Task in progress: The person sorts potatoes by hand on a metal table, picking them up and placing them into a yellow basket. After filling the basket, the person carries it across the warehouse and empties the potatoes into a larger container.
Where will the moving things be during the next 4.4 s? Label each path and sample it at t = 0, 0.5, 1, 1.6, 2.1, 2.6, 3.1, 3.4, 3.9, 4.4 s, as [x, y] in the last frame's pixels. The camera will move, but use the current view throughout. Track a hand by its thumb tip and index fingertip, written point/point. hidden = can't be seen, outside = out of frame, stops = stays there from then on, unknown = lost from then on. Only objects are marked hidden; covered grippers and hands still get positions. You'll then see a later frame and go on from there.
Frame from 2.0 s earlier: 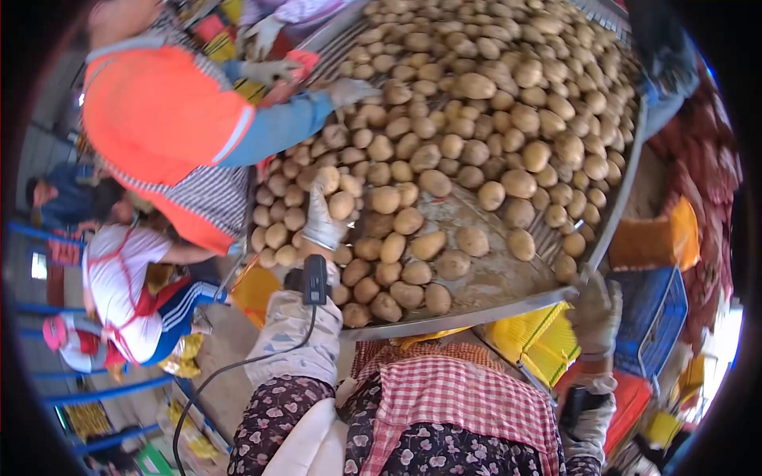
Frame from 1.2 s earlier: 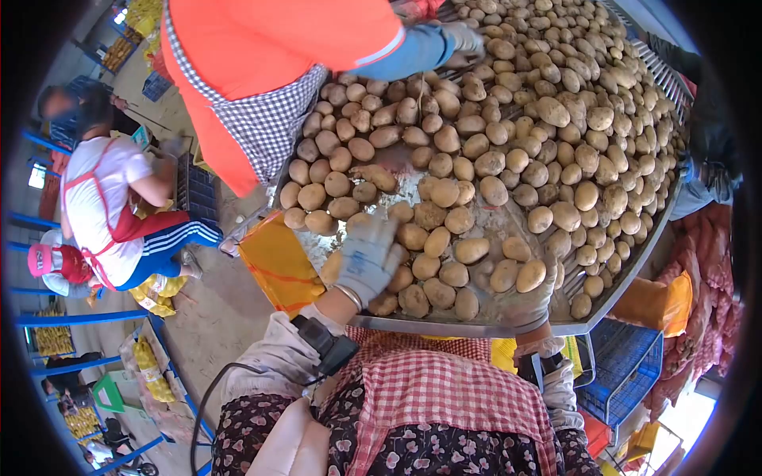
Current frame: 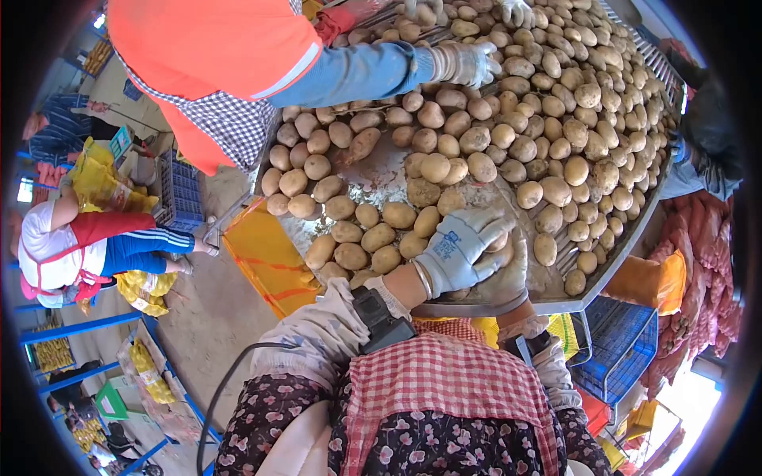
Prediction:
handful of oval potatoes: [498, 245] [487, 239] [529, 254] [537, 265] [553, 302] [586, 362] [601, 449] hidden hidden hidden
oblong brown potato: hidden hidden hidden [465, 192] [500, 209] [589, 347] [612, 448] hidden hidden hidden
left hand: [502, 260]/[512, 221] [371, 234]/[377, 206] [343, 218]/[335, 202] [463, 210]/[460, 180] [501, 224]/[503, 200] [584, 365]/[600, 339] [613, 443]/[620, 421] [587, 397]/[584, 397] [527, 300]/[529, 285] [380, 205]/[371, 163]
right hand: [523, 228]/[485, 216] [531, 224]/[488, 209] [498, 258]/[516, 232] [568, 270]/[544, 241] [586, 314]/[564, 282] [603, 367]/[594, 342] [584, 469]/[586, 450] [541, 453]/[545, 448] [601, 315]/[598, 305] [461, 221]/[480, 178]

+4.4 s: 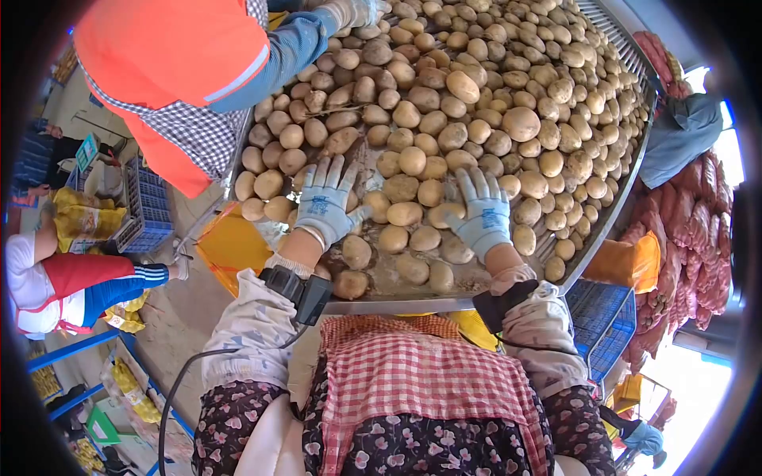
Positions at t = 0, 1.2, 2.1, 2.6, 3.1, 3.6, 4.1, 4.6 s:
handful of round tan potatoes: hidden [415, 168] [457, 210] [453, 236] [459, 224] [467, 233] [459, 233] [460, 235]
left hand: [359, 205]/[347, 163] [356, 213]/[355, 188] [426, 192]/[422, 151] [369, 190]/[372, 170] [351, 175]/[341, 146] [339, 115]/[327, 95] [296, 102]/[292, 88] [308, 103]/[299, 82]
right hand: [441, 217]/[459, 174] [409, 178]/[415, 159] [486, 183]/[444, 180] [448, 229]/[448, 211] [470, 215]/[459, 203] [507, 212]/[473, 203] [454, 221]/[464, 197] [447, 236]/[462, 205]

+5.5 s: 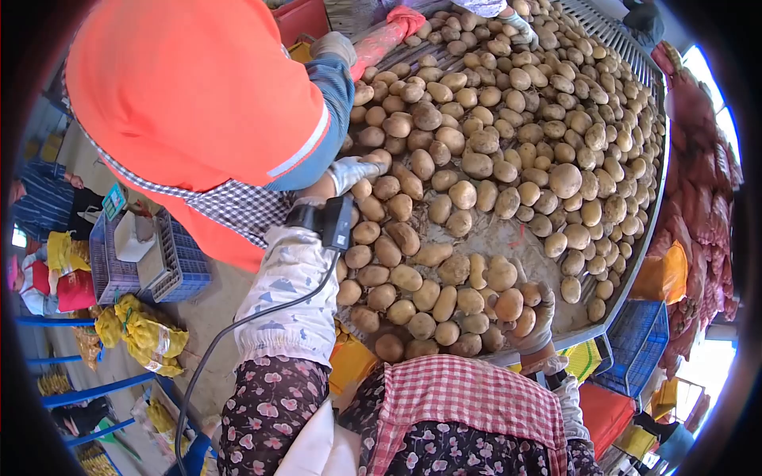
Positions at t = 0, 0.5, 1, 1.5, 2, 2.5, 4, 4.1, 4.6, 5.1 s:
handful of round tan potatoes: [514, 297] [505, 276] [468, 234] [535, 272] [606, 376] [626, 410] hidden hidden hidden hidden
handful of smooth potatoes: [376, 162] [394, 181] [433, 200] [521, 248] [613, 362] hidden hidden hidden hidden hidden
left hand: [380, 170]/[370, 166] [391, 155]/[393, 169] [433, 177]/[435, 197] [537, 254]/[520, 219] [621, 366]/[616, 348] [638, 393]/[629, 390] [491, 318]/[483, 278] [430, 270]/[412, 240] [444, 251]/[433, 219] [449, 230]/[442, 195]
right hand: [544, 284]/[515, 266] [535, 262]/[513, 257] [486, 211]/[465, 208] [564, 257]/[539, 247] [617, 376]/[611, 366] [610, 432]/[611, 416] [524, 294]/[502, 286] [530, 294]/[513, 292] stops

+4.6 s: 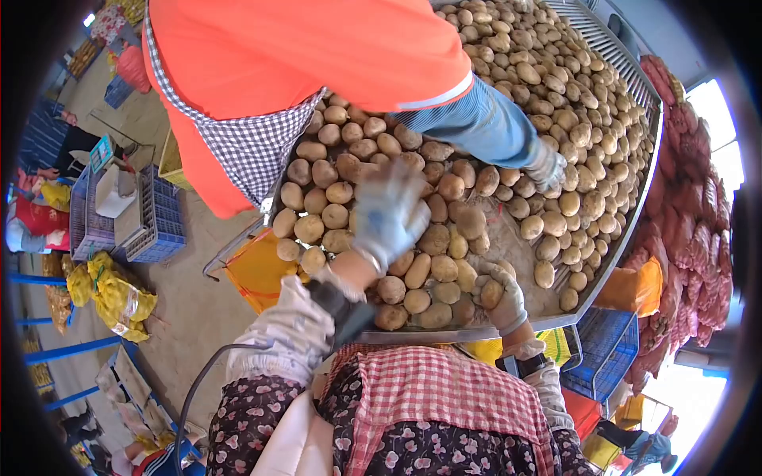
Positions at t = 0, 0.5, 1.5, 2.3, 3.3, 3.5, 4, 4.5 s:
small brown potato: [491, 292] [491, 293] [511, 279] hidden hidden hidden hidden hidden
left hand: [423, 208]/[415, 177] [429, 194]/[426, 159] [450, 294]/[462, 250] [426, 271]/[429, 237] [377, 298]/[353, 254] [328, 284]/[314, 256] [371, 292]/[359, 257] [435, 312]/[406, 250]
right hand: [497, 269]/[482, 266] [503, 270]/[485, 265] [527, 272]/[508, 258] [629, 380]/[630, 367] [421, 318]/[420, 272] [424, 314]/[424, 270] [424, 311]/[427, 271] [425, 296]/[418, 251]

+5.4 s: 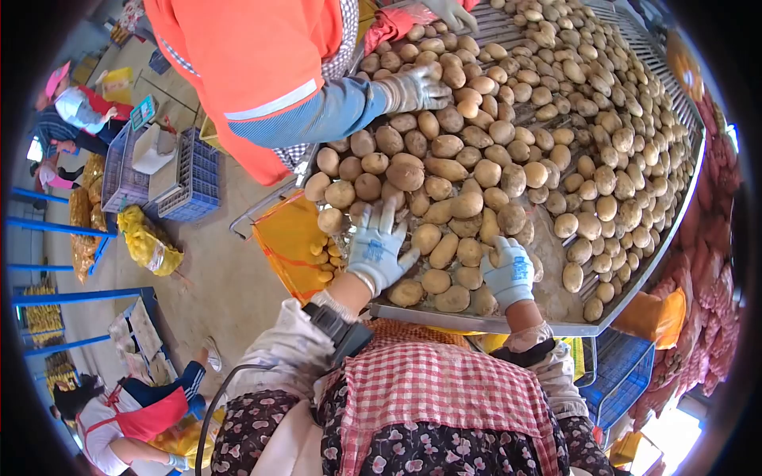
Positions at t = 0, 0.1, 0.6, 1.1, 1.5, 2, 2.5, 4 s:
handful of yellowish potatoes: hidden hidden hidden hidden [452, 250] [477, 262] [503, 274] hidden
left hand: [412, 245]/[402, 215] [404, 275]/[403, 248] [346, 240]/[322, 215] [392, 231]/[398, 196] [402, 220]/[407, 189] [430, 156]/[410, 136] [437, 165]/[429, 142] [473, 242]/[469, 230]
right hand: [485, 256]/[493, 243] [483, 255]/[488, 242] [488, 255]/[490, 247] [496, 254]/[500, 243] [441, 269]/[450, 241] [473, 253]/[471, 238] [512, 248]/[494, 232] [506, 235]/[524, 217]

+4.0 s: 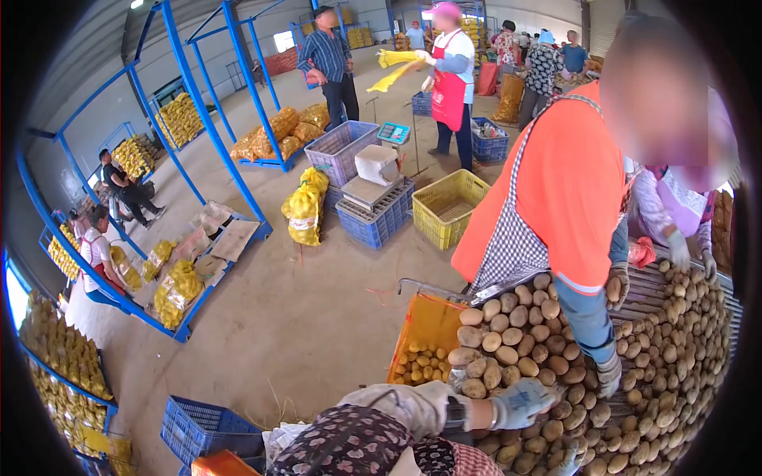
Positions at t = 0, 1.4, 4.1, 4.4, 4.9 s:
left hand: [537, 414]/[542, 404] [498, 417]/[499, 412] unknown

